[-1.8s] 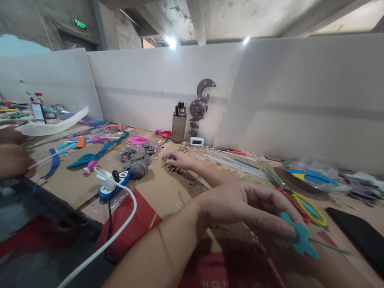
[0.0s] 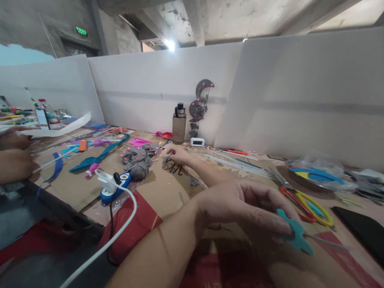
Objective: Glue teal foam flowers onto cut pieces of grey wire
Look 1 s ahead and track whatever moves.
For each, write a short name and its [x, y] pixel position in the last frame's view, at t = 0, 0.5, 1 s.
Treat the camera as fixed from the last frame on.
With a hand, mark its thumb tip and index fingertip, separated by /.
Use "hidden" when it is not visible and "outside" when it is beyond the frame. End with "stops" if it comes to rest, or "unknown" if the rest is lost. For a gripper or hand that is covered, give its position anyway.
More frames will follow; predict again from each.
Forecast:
right hand: [170, 158]/[167, 154] [181, 153]/[175, 151] [181, 164]/[178, 166]

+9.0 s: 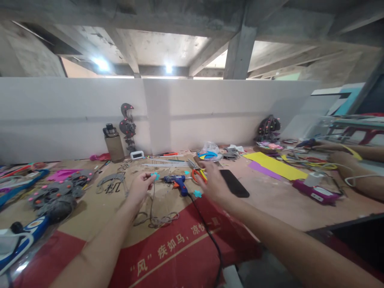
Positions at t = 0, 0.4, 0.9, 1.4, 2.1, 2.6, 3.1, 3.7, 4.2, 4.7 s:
teal foam flower: [155, 176] [148, 174] [150, 174] [160, 177] [151, 172] [145, 170] [149, 175] [160, 178] [113, 163] [113, 164]
long grey wire strand: [152, 218] [140, 213] [150, 205] [156, 215] [159, 214] [153, 219] [154, 220] [159, 216] [144, 212] [143, 216]
left hand: [158, 174]/[154, 176] [150, 173]/[147, 175] [150, 173]/[148, 174] [160, 177]/[161, 177] [152, 172]/[151, 173] [146, 169]/[144, 169] [152, 173]/[149, 174] [163, 177]/[161, 180] [121, 162]/[118, 164] [119, 164]/[117, 164]
right hand: [199, 175]/[200, 165] [145, 212]/[140, 207] [159, 196]/[155, 192] [164, 176]/[158, 175] [172, 171]/[172, 175] [162, 190]/[160, 193] [162, 189]/[161, 192] [165, 183]/[165, 186] [160, 184]/[157, 191] [157, 197]/[155, 207]

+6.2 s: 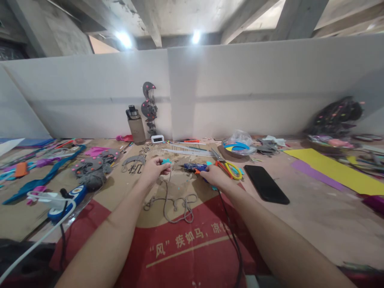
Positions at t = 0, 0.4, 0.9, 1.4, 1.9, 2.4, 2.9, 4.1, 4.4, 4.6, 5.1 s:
blue hot glue gun: [198, 169] [199, 151] [194, 155] [189, 160] [188, 160] [188, 160] [189, 160] [190, 159] [192, 157] [196, 158] [200, 166]
right hand: [199, 172]/[203, 176] [201, 161]/[202, 154] [193, 168]/[193, 161] [190, 171]/[187, 161] [190, 171]/[187, 161] [189, 171]/[187, 160] [190, 170]/[188, 159] [190, 169]/[189, 160] [192, 167]/[190, 159] [192, 167]/[193, 165] [178, 168]/[181, 161]

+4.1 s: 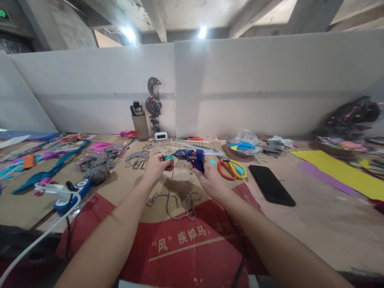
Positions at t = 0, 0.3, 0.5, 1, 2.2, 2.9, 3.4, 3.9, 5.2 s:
teal foam flower: [169, 158] [170, 158] [173, 158] [174, 158] [180, 161] stops
long grey wire strand: [172, 202] [172, 202] [172, 203] [173, 201] [181, 201] stops
blue hot glue gun: [194, 157] [196, 155] [200, 155] [204, 164] hidden hidden hidden hidden hidden
left hand: [176, 160]/[171, 160] [177, 160]/[173, 161] [179, 161]/[176, 163] [180, 159]/[175, 161] [184, 162]/[181, 166] stops
right hand: [194, 167]/[192, 158] [195, 165]/[194, 157] [195, 164]/[196, 163] [181, 165]/[185, 158] [186, 160]/[186, 162] stops

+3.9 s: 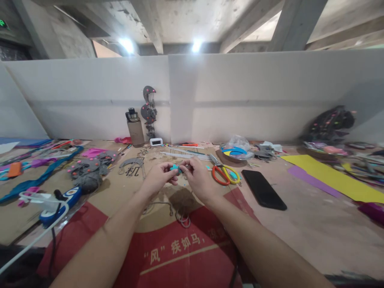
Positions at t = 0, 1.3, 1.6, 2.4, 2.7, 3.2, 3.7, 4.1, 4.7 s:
left hand: [182, 169]/[179, 171] [179, 170]/[178, 173] [178, 170]/[177, 174] [177, 172]/[176, 175] [178, 172]/[176, 174] [180, 172]/[178, 175] [177, 173]/[176, 177] [177, 176]/[178, 177] [175, 173]/[175, 173]

